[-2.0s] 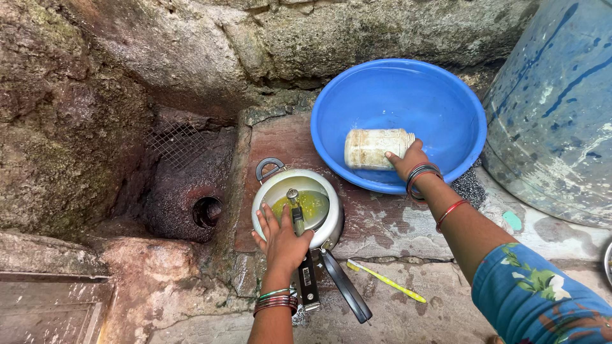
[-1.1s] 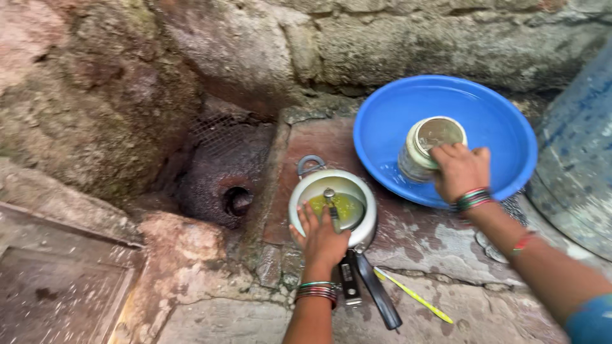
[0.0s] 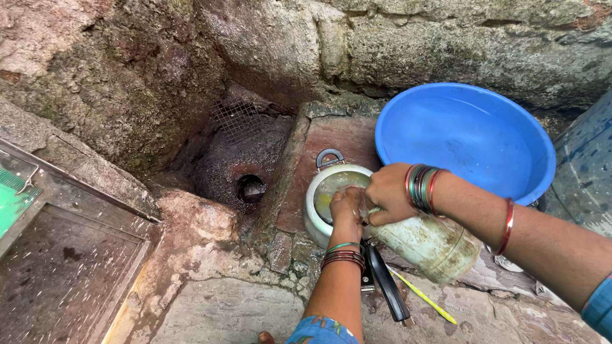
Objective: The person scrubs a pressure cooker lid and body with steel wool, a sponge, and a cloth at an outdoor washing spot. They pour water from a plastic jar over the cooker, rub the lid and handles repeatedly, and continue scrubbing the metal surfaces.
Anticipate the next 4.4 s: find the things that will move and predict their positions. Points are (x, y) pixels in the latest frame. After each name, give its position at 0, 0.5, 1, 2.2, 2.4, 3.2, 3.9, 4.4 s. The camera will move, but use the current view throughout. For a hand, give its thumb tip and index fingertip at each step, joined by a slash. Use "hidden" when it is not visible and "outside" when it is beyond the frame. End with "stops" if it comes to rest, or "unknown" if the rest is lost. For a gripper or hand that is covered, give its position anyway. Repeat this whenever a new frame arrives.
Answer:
white plastic jar: (424, 243) (414, 212) (420, 198) (325, 173) (319, 172) (295, 176) (287, 176) (281, 234)
pressure cooker lid with black handle: (337, 201) (345, 202) (343, 206) (349, 213) (343, 217) (345, 212) (344, 210) (340, 210)
left hand: (357, 190)/(357, 186) (362, 219)/(347, 207) (374, 212)/(364, 200) (320, 216)/(325, 141) (320, 215)/(330, 142) (307, 214)/(302, 147) (303, 197)/(256, 152) (296, 238)/(254, 224)
right hand: (374, 221)/(388, 207) (420, 229)/(417, 210) (422, 212)/(414, 186) (348, 179)/(349, 188) (337, 179)/(337, 186) (323, 176)/(320, 179) (335, 179)/(325, 176) (345, 206)/(341, 196)

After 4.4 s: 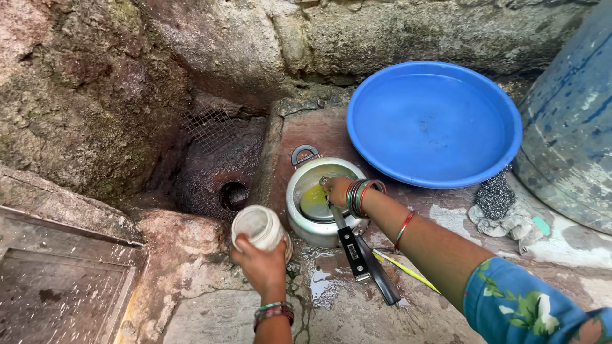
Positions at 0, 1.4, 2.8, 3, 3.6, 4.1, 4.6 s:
pressure cooker lid with black handle: (325, 203) (332, 195) (333, 197) (329, 198) (326, 195) (336, 180) (322, 190)
left hand: (283, 238)/(239, 232) (364, 232)/(342, 221) (299, 255)/(303, 221) (303, 257)/(303, 224) (289, 255)/(297, 223) (306, 246)/(307, 210) (351, 253)/(324, 226)
right hand: (330, 198)/(324, 188) (365, 218)/(361, 181) (365, 219)/(367, 163) (363, 218)/(365, 161) (365, 217)/(362, 160) (368, 192)/(382, 154) (368, 207)/(365, 183)

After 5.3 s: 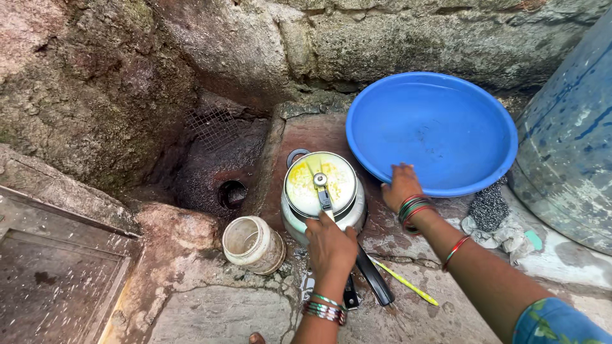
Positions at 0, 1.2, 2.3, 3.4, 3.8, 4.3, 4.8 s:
pressure cooker lid with black handle: (320, 184) (331, 182) (335, 177) stops
steel wool scrubber: (488, 207) (488, 207) (488, 207) (488, 207) (487, 190) (445, 213) (408, 200)
grey-white cloth rag: (499, 238) (499, 238) (499, 238) (499, 238) (485, 211) (456, 215) (435, 208)
left hand: (350, 230)/(319, 216) (325, 175)/(322, 171) (359, 137)/(356, 137) (473, 201)/(480, 174) (464, 207)/(470, 177) (464, 205)/(462, 180) (436, 213)/(421, 193)
right hand: (385, 186)/(396, 165) (403, 169)/(411, 155) (372, 155)/(372, 150) (474, 220)/(494, 210) (494, 230)/(485, 193) (447, 215)/(456, 207) (424, 217)/(419, 197)

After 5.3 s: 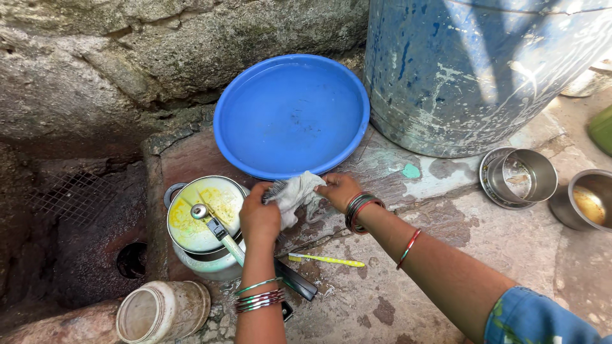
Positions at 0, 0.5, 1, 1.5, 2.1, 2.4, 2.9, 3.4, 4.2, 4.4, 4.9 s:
steel wool scrubber: (274, 191) (285, 220) (296, 247) stops
grey-white cloth rag: (296, 194) (284, 187) (313, 178) (311, 178) (296, 180) (256, 193) (159, 251) (139, 254) (170, 242) (174, 261) (182, 249)
small turquoise soap piece: (411, 171) (411, 171) hidden hidden (355, 193) (280, 167) (250, 184) (237, 188) (217, 188) (207, 185) (177, 218)
left hand: (275, 198)/(271, 185) (279, 194)/(276, 178) (301, 187)/(299, 174) (296, 187)/(294, 172) (280, 181)/(259, 159) (227, 175)/(229, 169) (121, 248)/(120, 240) (107, 269)/(111, 251) (196, 227)/(184, 245) (154, 203)/(158, 211) (177, 213)/(172, 208)
right hand: (318, 190)/(318, 186) (339, 178)/(338, 184) (395, 165)/(387, 148) (404, 177)/(397, 169) (353, 196)/(350, 190) (284, 164)/(277, 159) (252, 181)/(247, 174) (239, 187)/(238, 183) (220, 184)/(220, 181) (216, 184)/(213, 181) (242, 174)/(241, 172)

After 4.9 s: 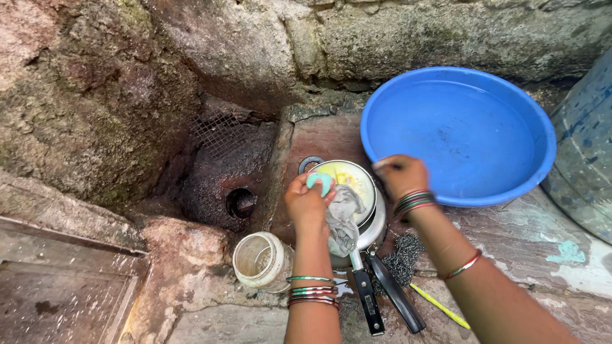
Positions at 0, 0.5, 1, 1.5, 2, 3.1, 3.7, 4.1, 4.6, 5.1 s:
grey-white cloth rag: (342, 218) (342, 218) (341, 207) (340, 192) (344, 165) (365, 170) (388, 182) (407, 174) (330, 184) (275, 189)
small turquoise soap piece: (319, 183) (343, 184) (307, 173) hidden hidden hidden hidden hidden hidden (427, 234)
left hand: (320, 180)/(316, 173) (346, 187)/(342, 168) (311, 173)/(300, 160) (302, 172)/(301, 172) (348, 162)/(327, 147) (331, 159)/(337, 140) (331, 184)/(329, 192) (405, 215)/(398, 203) (310, 174)/(335, 153) (255, 193)/(280, 174)
right hand: (381, 166)/(379, 165) (393, 148)/(382, 151) (338, 229)/(330, 185) (359, 183)/(357, 166) (365, 175)/(349, 172) (369, 160)/(351, 158) (395, 156)/(388, 150) (407, 150)/(403, 133) (351, 182)/(352, 192) (345, 253)/(361, 229)

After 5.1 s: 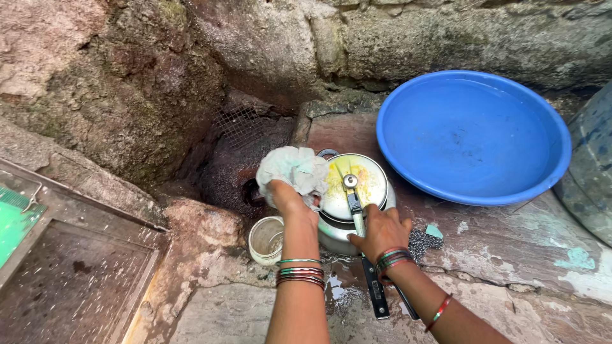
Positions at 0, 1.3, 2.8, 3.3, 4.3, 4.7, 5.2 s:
grey-white cloth rag: (293, 173) (320, 175) (318, 191) (322, 193) (319, 200) (309, 197) (313, 200)
left hand: (272, 179)/(295, 164) (311, 180)/(308, 183) (342, 206)/(343, 197) (343, 207)/(345, 198) (331, 203)/(333, 199) (326, 202)/(334, 199) (333, 208)/(338, 205)
right hand: (353, 241)/(369, 220) (360, 219)/(375, 231) (362, 222)/(363, 185) stops

